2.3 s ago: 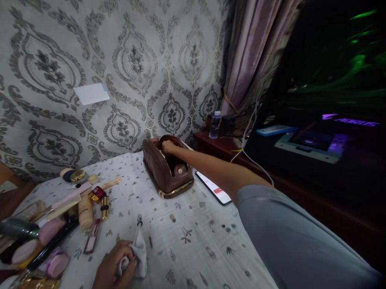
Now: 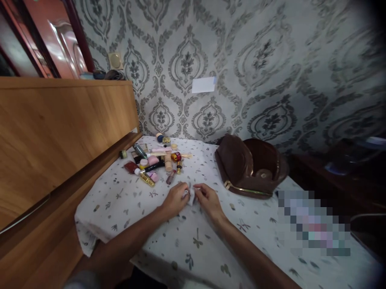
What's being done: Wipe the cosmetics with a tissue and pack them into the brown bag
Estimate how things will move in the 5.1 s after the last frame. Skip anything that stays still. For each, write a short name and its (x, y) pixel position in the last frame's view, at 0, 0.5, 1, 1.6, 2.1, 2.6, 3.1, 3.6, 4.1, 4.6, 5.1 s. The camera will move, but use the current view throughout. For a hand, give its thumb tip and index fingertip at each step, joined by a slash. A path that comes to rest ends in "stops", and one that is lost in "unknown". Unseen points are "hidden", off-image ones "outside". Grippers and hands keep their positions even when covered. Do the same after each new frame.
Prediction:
white tissue: (190, 194) hidden hidden (183, 177) (195, 202) (188, 197) (191, 206) (195, 203) (181, 198) (178, 204) (179, 215)
square gold compact with glittery lid: (144, 148) hidden hidden (188, 181) (204, 202) (195, 203) (202, 208) (199, 207) (194, 205) stops
left hand: (187, 194)/(188, 196) (152, 144)/(153, 141) (151, 150)/(152, 144) (190, 181)/(194, 171) (199, 201)/(200, 186) (187, 196)/(195, 189) (190, 205)/(204, 207) (189, 202)/(205, 201) (180, 198)/(190, 192) (175, 205)/(185, 199) (172, 218)/(186, 211)
right hand: (195, 189)/(192, 189) (187, 192)/(184, 194) (187, 192)/(184, 195) (185, 197)/(195, 177) (194, 217)/(200, 185) (191, 218)/(196, 187) (194, 218)/(199, 191) (193, 218)/(198, 191) (193, 219)/(199, 193) stops

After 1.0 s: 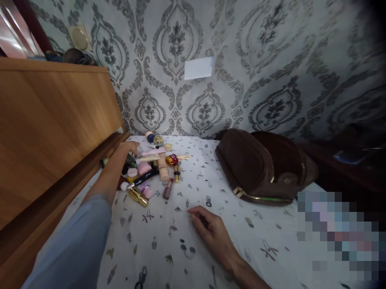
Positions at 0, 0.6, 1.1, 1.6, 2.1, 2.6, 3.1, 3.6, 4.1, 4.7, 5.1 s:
white tissue: hidden (185, 196) (206, 235) (195, 225) (202, 244) (208, 237) (185, 223) (182, 232) (186, 253) (223, 256) (206, 239)
square gold compact with glittery lid: hidden (192, 201) (219, 232) (206, 233) (218, 245) (214, 241) (206, 239) (206, 236) (207, 234) (206, 229) (207, 233)
left hand: (141, 154)/(141, 146) (196, 203)/(198, 184) (213, 235)/(210, 206) (193, 224)/(204, 211) (201, 242)/(222, 245) (198, 235)/(221, 234) (183, 223)/(196, 212) (177, 235)/(190, 223) (176, 259)/(194, 246) (200, 272)/(232, 264) (188, 251)/(214, 241)
right hand: (192, 215)/(188, 216) (191, 225)/(200, 191) (209, 263)/(209, 202) (205, 263)/(203, 206) (209, 263)/(209, 214) (208, 264)/(208, 214) (209, 266)/(209, 217) (207, 261)/(210, 217) (206, 259)/(210, 216) (209, 258)/(211, 219) (206, 260)/(210, 219)

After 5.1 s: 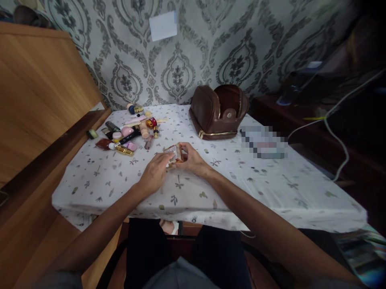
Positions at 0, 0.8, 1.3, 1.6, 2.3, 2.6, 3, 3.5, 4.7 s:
white tissue: (173, 157) (175, 153) (172, 165) (167, 163) (161, 160) (161, 165) (162, 169) (177, 152) (157, 160)
left hand: (161, 166)/(177, 156) (165, 159)/(180, 149) (163, 169)/(179, 158) (159, 156)/(172, 146) (156, 163)/(169, 151) (155, 168)/(166, 156) (156, 177)/(169, 162) (167, 164)/(185, 150) (155, 155)/(168, 145)

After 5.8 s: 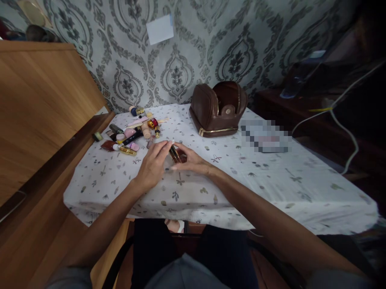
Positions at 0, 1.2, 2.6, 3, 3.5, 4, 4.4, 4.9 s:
white tissue: hidden (168, 150) (159, 168) (158, 167) (163, 165) (164, 150) (169, 156) (176, 164)
left hand: (161, 155)/(174, 141) (159, 168)/(173, 151) (157, 165)/(163, 148) (156, 166)/(164, 148) (161, 169)/(170, 149) (158, 167)/(168, 146) (164, 171)/(177, 152) (165, 177)/(179, 162)
right hand: (171, 168)/(168, 143) (170, 164)/(167, 144) (173, 157)/(176, 153) (174, 159)/(177, 157) (176, 158)/(173, 152) (172, 157)/(173, 153) (173, 158)/(171, 154) (173, 172)/(171, 140)

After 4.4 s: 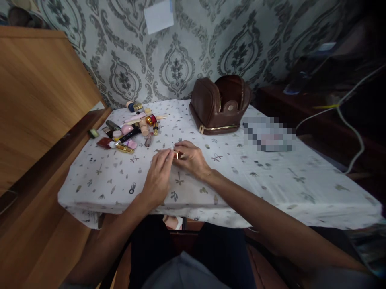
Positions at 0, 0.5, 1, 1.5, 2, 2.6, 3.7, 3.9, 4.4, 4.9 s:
white tissue: (168, 155) (175, 163) (159, 149) (157, 161) (158, 158) (161, 158) (166, 165) hidden hidden hidden
left hand: (162, 170)/(176, 150) (164, 176)/(178, 161) (157, 150)/(169, 144) (153, 164)/(168, 157) (154, 160)/(167, 153) (155, 159)/(170, 153) (158, 166)/(176, 162) (159, 168)/(176, 164) (164, 156)/(179, 154) (170, 162)/(185, 162)
right hand: (172, 156)/(169, 153) (172, 171)/(170, 138) (174, 167)/(173, 139) (174, 166)/(175, 138) (176, 166)/(177, 137) stops

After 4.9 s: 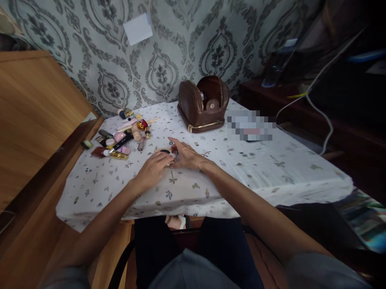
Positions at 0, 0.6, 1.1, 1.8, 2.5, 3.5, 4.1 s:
white tissue: hidden hidden hidden (152, 159) (154, 158) (169, 149) (170, 150)
square gold compact with glittery lid: (165, 153) (165, 152) (164, 154) (163, 157) (164, 143) (208, 78) (204, 90)
left hand: (162, 163)/(176, 161) (168, 163)/(179, 166) (163, 156)/(177, 155) (148, 161)/(158, 152) (160, 142)/(160, 140) (173, 135)/(173, 139) (177, 139)/(177, 142)

